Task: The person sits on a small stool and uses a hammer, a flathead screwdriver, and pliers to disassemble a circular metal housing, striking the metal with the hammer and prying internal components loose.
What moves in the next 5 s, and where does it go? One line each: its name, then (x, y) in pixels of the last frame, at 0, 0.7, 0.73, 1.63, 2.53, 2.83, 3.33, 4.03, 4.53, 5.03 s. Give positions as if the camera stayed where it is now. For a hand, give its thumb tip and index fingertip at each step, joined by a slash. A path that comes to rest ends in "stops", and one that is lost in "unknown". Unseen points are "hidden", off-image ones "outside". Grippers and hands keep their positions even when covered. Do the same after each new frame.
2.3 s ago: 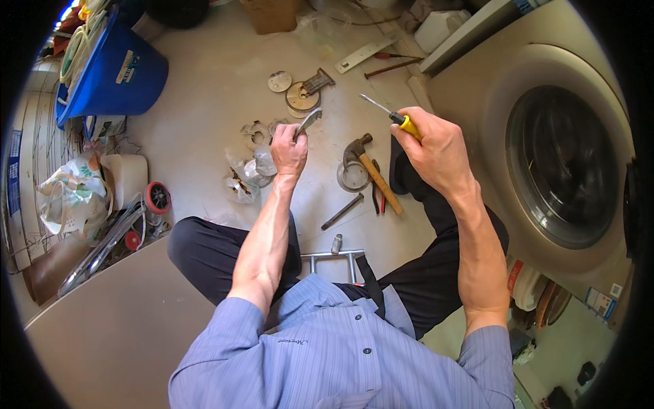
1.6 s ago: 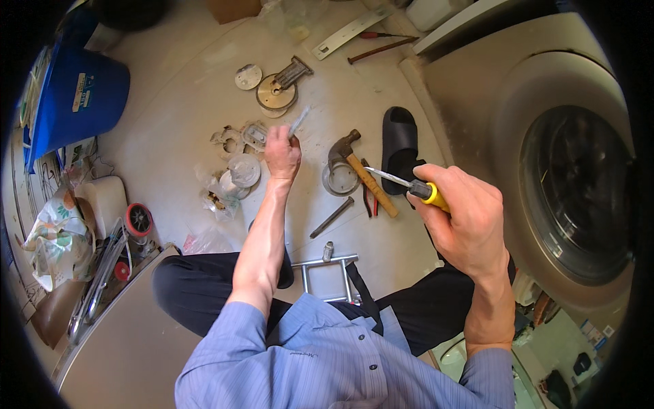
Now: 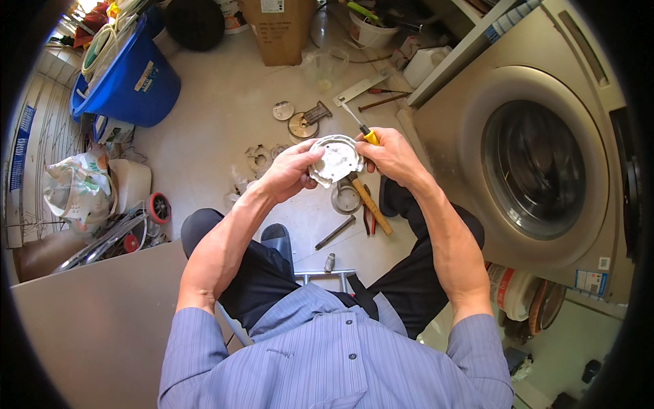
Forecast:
yellow-handled flathead screwdriver: (365, 130) (362, 123) (362, 122) (375, 125) (374, 130) (373, 132) (373, 129) (370, 132) (372, 121) (341, 126)
round silver metal cover with tabs: (334, 160) (330, 148) (330, 147) (341, 152) (342, 153) (341, 154) (333, 153) (334, 155) (324, 139) (311, 122)
left hand: (324, 152)/(332, 147) (310, 147)/(331, 139) (311, 149)/(331, 139) (330, 175)/(342, 154) (333, 172)/(347, 161) (332, 170)/(347, 159) (327, 155)/(338, 153) (330, 154)/(340, 153) (323, 149)/(328, 141) (303, 130)/(307, 116)
right hand: (358, 145)/(360, 151) (356, 141)/(354, 145) (356, 140)/(354, 145) (370, 140)/(367, 143) (371, 146)/(368, 149) (371, 148)/(369, 151) (365, 144)/(363, 148) (363, 147)/(361, 151) (369, 132)/(373, 127) (346, 136)/(351, 129)

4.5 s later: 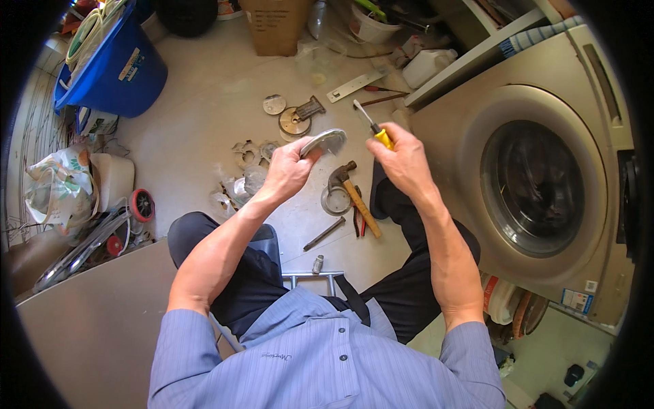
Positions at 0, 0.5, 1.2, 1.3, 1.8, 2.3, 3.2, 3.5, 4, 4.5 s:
yellow-handled flathead screwdriver: (376, 129) (344, 132) (365, 107) (366, 104) (341, 139) (363, 142) (345, 179) (341, 179) (345, 170) (364, 155)
round silver metal cover with tabs: (323, 143) (310, 126) (254, 143) (265, 157) (313, 149) (279, 132) (188, 200) (190, 203) stops
clear plastic bag with red print: hidden hidden hidden hidden hidden (201, 259) (201, 259) (201, 259) (219, 277) (204, 269)
left hand: (320, 154)/(325, 144) (300, 132)/(306, 118) (238, 138)/(239, 133) (251, 151)/(250, 141) (286, 150)/(285, 131) (246, 118)/(270, 100) (196, 209)/(192, 206) (204, 214)/(199, 207) (232, 258)/(224, 248) (150, 139)/(138, 126)
right hand: (372, 140)/(376, 134) (349, 144)/(353, 136) (358, 116)/(368, 108) (365, 110)/(373, 105) (340, 151)/(338, 138) (368, 146)/(359, 127) (347, 181)/(339, 170) (344, 181)/(334, 170) (345, 173)/(340, 160) (365, 166)/(367, 150)

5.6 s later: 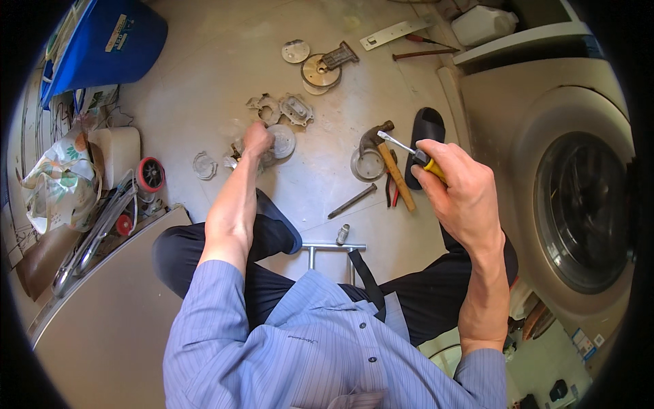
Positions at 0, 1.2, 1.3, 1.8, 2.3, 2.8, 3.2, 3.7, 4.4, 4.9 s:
yellow-handled flathead screwdriver: (421, 157) (314, 149) (316, 148) (395, 98) (461, 88) (409, 122) (395, 117) (370, 139) (360, 141) (358, 147)
circular silver metal housing: (280, 141) (191, 81) (195, 79) (225, 86) (287, 113) (331, 127) (330, 137) (321, 141) (330, 172) (330, 175)
left hand: (270, 135)/(266, 127) (193, 86)/(188, 84) (197, 85)/(193, 84) (219, 89)/(217, 85) (275, 117)/(269, 114) (315, 164)/(317, 158) (302, 178)/(312, 168) (297, 152)/(302, 150) (322, 182)/(327, 171) (322, 184)/(329, 172)
right hand: (423, 170)/(426, 149) (313, 158)/(314, 159) (315, 159)/(316, 161) (391, 106)/(395, 107) (468, 102)/(469, 107) (382, 112)/(383, 125) (370, 127)/(370, 129) (362, 146)/(366, 146) (360, 151)/(362, 147) (360, 159)/(362, 153)

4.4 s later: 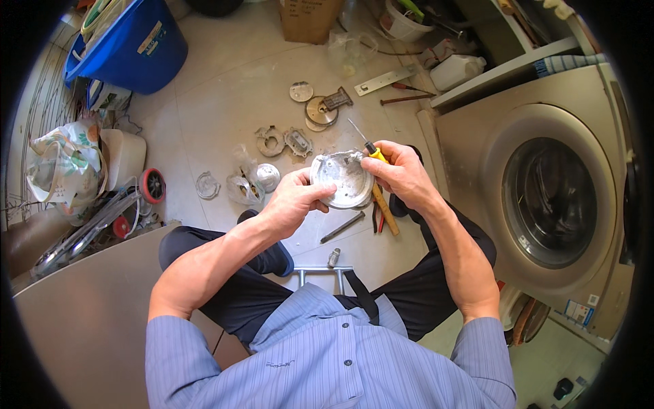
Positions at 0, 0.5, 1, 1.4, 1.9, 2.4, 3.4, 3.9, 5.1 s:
yellow-handled flathead screwdriver: (371, 148) (370, 152) (367, 153) (364, 154) (363, 153) (370, 150) (340, 250) stops
circular silver metal housing: (341, 179) (339, 181) (337, 183) (336, 184) (338, 184) (335, 180) (310, 186) (315, 168) (305, 174)
wooden-handled claw hammer: (380, 199) (380, 199) (380, 199) (380, 199) (380, 199) (380, 199) (380, 199) (375, 188) (330, 192)
left hand: (335, 187)/(337, 181) (335, 188)/(339, 181) (336, 192)/(340, 180) (337, 192)/(341, 180) (333, 185)/(340, 180) (328, 184)/(332, 172) (304, 197)/(304, 195) (305, 185)/(310, 169) (301, 194)/(301, 204)
right hand: (365, 163)/(365, 162) (365, 168)/(365, 167) (364, 168)/(363, 168) (361, 168)/(361, 169) (360, 168)/(361, 170) (365, 162)/(364, 163) (347, 251)/(348, 250) (377, 205)/(383, 199) (329, 204)/(340, 207)

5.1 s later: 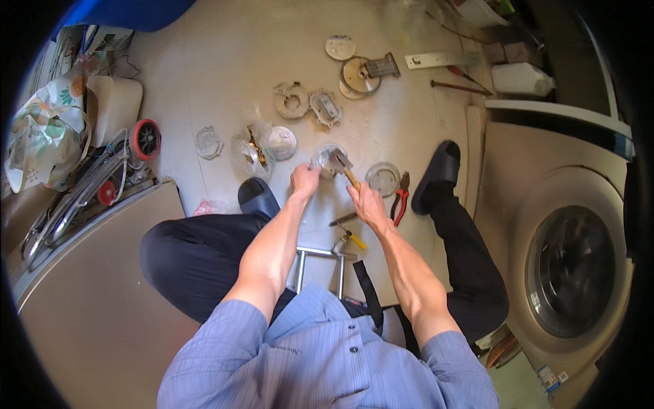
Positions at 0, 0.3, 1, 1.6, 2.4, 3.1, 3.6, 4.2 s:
circular silver metal housing: (328, 160) (328, 160) (328, 160) (328, 160) (344, 155) (350, 158) (341, 161) (339, 160)
wooden-handled claw hammer: (353, 180) (351, 186) (351, 186) (367, 170) (471, 225) (464, 230) (459, 227) (453, 228)
left hand: (316, 167)/(313, 177) (314, 167)/(312, 175) (314, 164)/(310, 168) (313, 158)/(306, 158) (329, 151)/(322, 152) (330, 164)/(328, 160) (322, 173)/(323, 169) (320, 161)/(307, 166)
right hand: (347, 188)/(359, 193) (349, 193)/(356, 195) (349, 194)/(359, 200) (363, 175)/(371, 186) (459, 224)/(458, 233) (453, 232)/(450, 240) (447, 228)/(446, 235) (440, 233)/(440, 238)

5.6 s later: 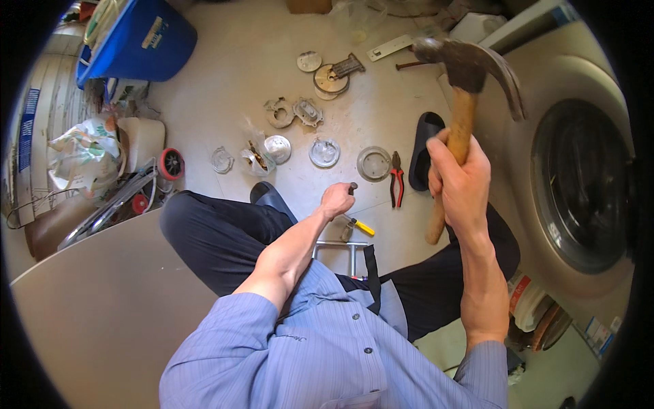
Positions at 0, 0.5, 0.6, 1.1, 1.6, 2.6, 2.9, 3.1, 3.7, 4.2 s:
wooden-handled claw hammer: (459, 135) (459, 143) (453, 143) (457, 170) (441, 161) (431, 164) (422, 157) (412, 146) (417, 139) (410, 147)
dark steel chisel: (348, 191) (346, 207) (355, 199) (368, 172) (355, 142) (354, 142) (351, 135) stops
left hand: (351, 195)/(352, 189) (366, 198)/(358, 198) (373, 195)/(366, 192) (386, 167)/(374, 177) (379, 141)/(372, 149) (373, 149)/(372, 149) (373, 127)/(371, 136) (371, 123)/(369, 134) (371, 131)/(368, 141) (368, 133)/(366, 139)
right hand: (433, 141)/(436, 149) (424, 144)/(431, 141) (419, 141)/(426, 140) (425, 160)/(426, 171) (416, 159)/(418, 165) (410, 168)/(411, 172) (407, 160)/(411, 160) (390, 147)/(393, 147) (393, 132)/(394, 139) (386, 139)/(389, 148)

